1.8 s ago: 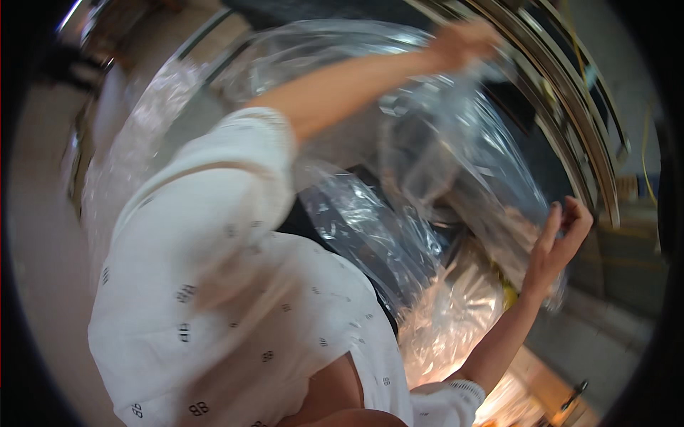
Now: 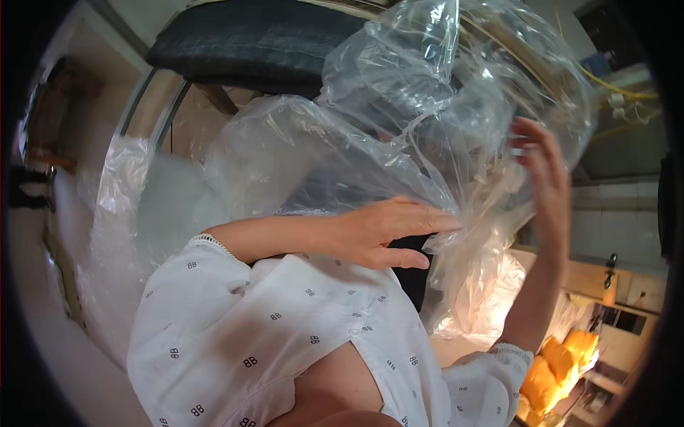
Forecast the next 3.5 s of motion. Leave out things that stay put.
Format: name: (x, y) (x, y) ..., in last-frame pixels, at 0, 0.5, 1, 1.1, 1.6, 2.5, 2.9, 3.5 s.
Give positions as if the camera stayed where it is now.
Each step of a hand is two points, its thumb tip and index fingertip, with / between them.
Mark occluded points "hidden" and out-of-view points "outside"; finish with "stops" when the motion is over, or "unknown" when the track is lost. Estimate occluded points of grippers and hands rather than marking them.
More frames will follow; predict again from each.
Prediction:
large clear plastic bag: (411, 139) (445, 156) (440, 160) (433, 151) (391, 133) (416, 185) (440, 140) (387, 134)
left hand: (420, 264)/(455, 226) (433, 141)/(441, 112) (441, 150)/(452, 140) (433, 142)/(445, 131) (310, 46)/(317, 30) (182, 31)/(177, 32) (169, 42)/(163, 41) (177, 40)/(178, 32)
right hand: (538, 150)/(533, 124) (454, 176)/(446, 165) (459, 159)/(450, 156) (453, 151)/(444, 150) (438, 101)/(447, 92) (586, 276)/(586, 282) (580, 176)/(586, 171) (549, 159)/(554, 150)

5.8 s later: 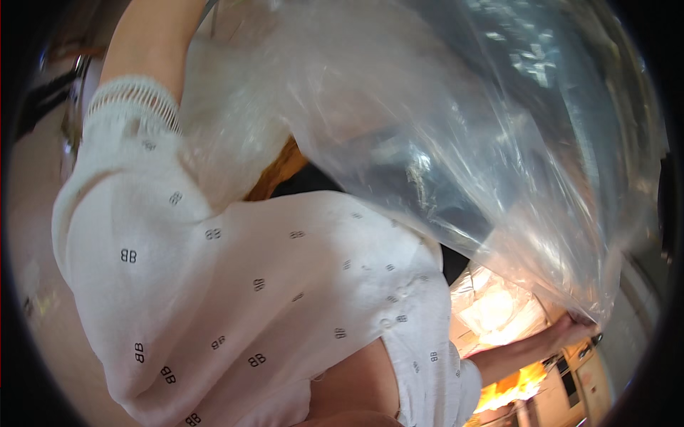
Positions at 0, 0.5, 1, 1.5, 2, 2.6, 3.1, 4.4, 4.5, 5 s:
large clear plastic bag: (449, 139) (512, 130) (515, 121) (499, 115) (495, 119) (501, 73) (461, 36) (509, 69) (508, 74) (562, 190)
right hand: (606, 329)/(608, 315) (600, 253)/(615, 246) (627, 203)/(641, 214) (606, 208)/(606, 208) (611, 184)/(610, 188) (650, 202)/(650, 200) (631, 187)/(630, 188) (629, 198)/(622, 201) (631, 205)/(622, 209) (624, 257)/(620, 261)

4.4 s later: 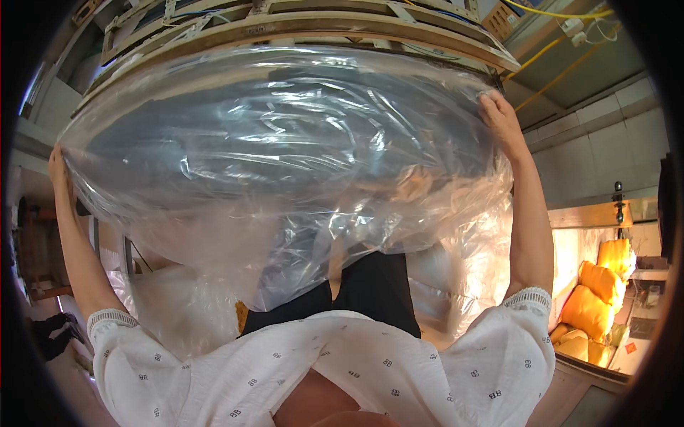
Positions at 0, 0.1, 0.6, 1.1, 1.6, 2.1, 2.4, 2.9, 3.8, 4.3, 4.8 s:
large clear plastic bag: (289, 165) (288, 173) (334, 241) (324, 259) (376, 284) (371, 199) (336, 203) (303, 204) (259, 282) (328, 265) (323, 219)
left hand: (63, 140)/(66, 137) (59, 145)/(58, 144) (445, 175)/(436, 143) (141, 226)/(141, 218) (58, 197)/(56, 194) (97, 195)/(98, 196) (76, 205)/(75, 204) (115, 130)/(115, 132) (107, 135)/(105, 137) (122, 123)/(117, 122) (97, 167)/(94, 167)
right hand: (486, 96)/(487, 107) (485, 104)/(485, 118) (491, 177)/(497, 181) (462, 199)/(464, 197) (546, 257)/(547, 253) (522, 135)/(522, 121) (483, 112)/(490, 101) (492, 77)/(499, 71) (528, 363)/(492, 365) (616, 246)/(620, 235) (497, 174)/(509, 156)

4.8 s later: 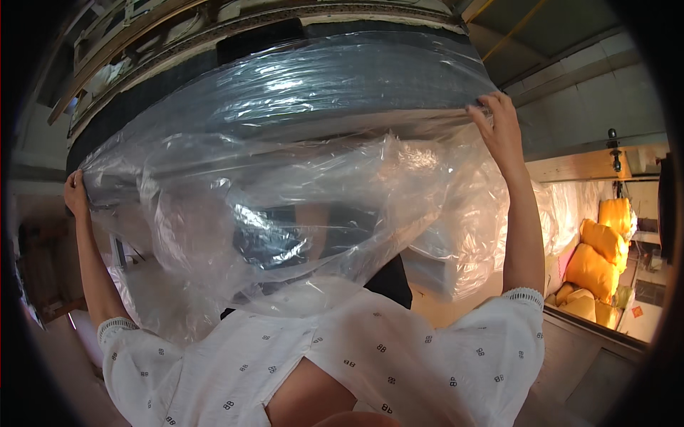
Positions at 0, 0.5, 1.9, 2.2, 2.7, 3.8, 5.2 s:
large clear plastic bag: (289, 176) (296, 162) (259, 140) (263, 135) (266, 137) (333, 176) (268, 151)
left hand: (79, 170)/(76, 171) (75, 172)/(73, 172) (77, 124)/(77, 126) (80, 117)/(77, 127) (72, 130)/(73, 135) (211, 97)/(212, 95) (102, 117)/(106, 123)
right hand: (471, 113)/(482, 94) (443, 50)/(447, 54) (438, 11)/(441, 15) (442, 13)/(460, 20) (457, 9)/(458, 22) (483, 238)/(487, 239) (443, 22)/(446, 15)

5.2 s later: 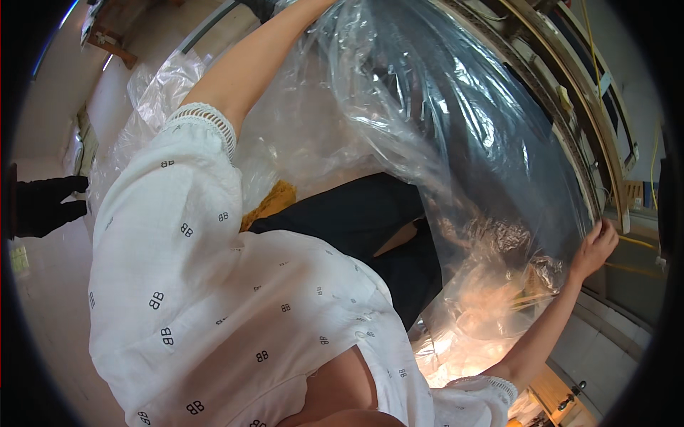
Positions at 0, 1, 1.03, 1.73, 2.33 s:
large clear plastic bag: (449, 160) (446, 183) (455, 194) (484, 213) (469, 184)
right hand: (598, 222)/(602, 219) (558, 400)/(557, 389) (560, 397)/(561, 385) (588, 358)/(593, 334) (565, 264)/(577, 258)

